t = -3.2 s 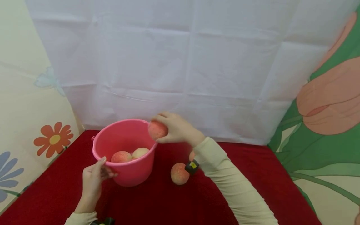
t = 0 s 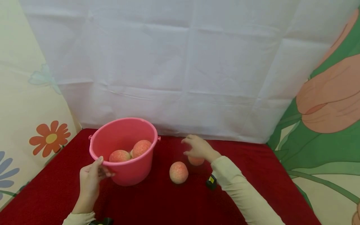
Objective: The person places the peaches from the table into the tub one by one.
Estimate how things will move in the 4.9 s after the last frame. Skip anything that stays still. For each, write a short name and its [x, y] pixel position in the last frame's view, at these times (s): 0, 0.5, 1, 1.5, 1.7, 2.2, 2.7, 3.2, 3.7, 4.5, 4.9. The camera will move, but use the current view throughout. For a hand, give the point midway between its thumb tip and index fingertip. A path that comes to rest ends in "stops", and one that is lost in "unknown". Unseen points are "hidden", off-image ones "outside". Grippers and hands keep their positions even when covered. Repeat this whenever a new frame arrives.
pink and cream peach: [196, 158] [196, 158] [195, 156] [194, 157] [194, 157] [193, 155] [197, 150] [198, 147] [199, 144] [198, 140] [195, 139]
right hand: [184, 149] [189, 155] [189, 158] [192, 158] [192, 158] [191, 156] [195, 150] [196, 147] [196, 144] [196, 141] [191, 140]

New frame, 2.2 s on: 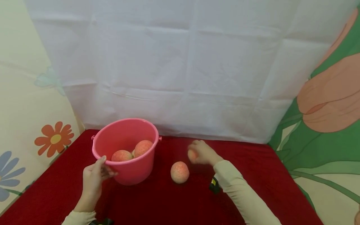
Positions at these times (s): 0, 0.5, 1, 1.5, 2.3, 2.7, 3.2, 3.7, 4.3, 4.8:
pink and cream peach: [194, 155] [198, 150] [198, 146] [199, 143] [198, 140] [195, 139] [187, 135] [177, 132] [164, 130] [153, 130]
right hand: [192, 155] [196, 150] [197, 147] [197, 144] [196, 141] [192, 140] [184, 136] [174, 133] [160, 132] [149, 132]

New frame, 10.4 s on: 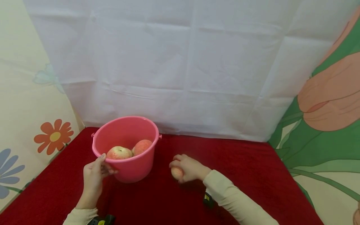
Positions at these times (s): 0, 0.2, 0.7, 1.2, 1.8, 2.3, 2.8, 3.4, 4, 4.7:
pink and yellow peach: [178, 172] [179, 170] [182, 165] [184, 159] [184, 151] [184, 146] [183, 138] [180, 132] [169, 127] [154, 125]
right hand: [176, 176] [177, 175] [179, 169] [181, 163] [181, 155] [181, 149] [180, 142] [176, 134] [166, 130] [150, 127]

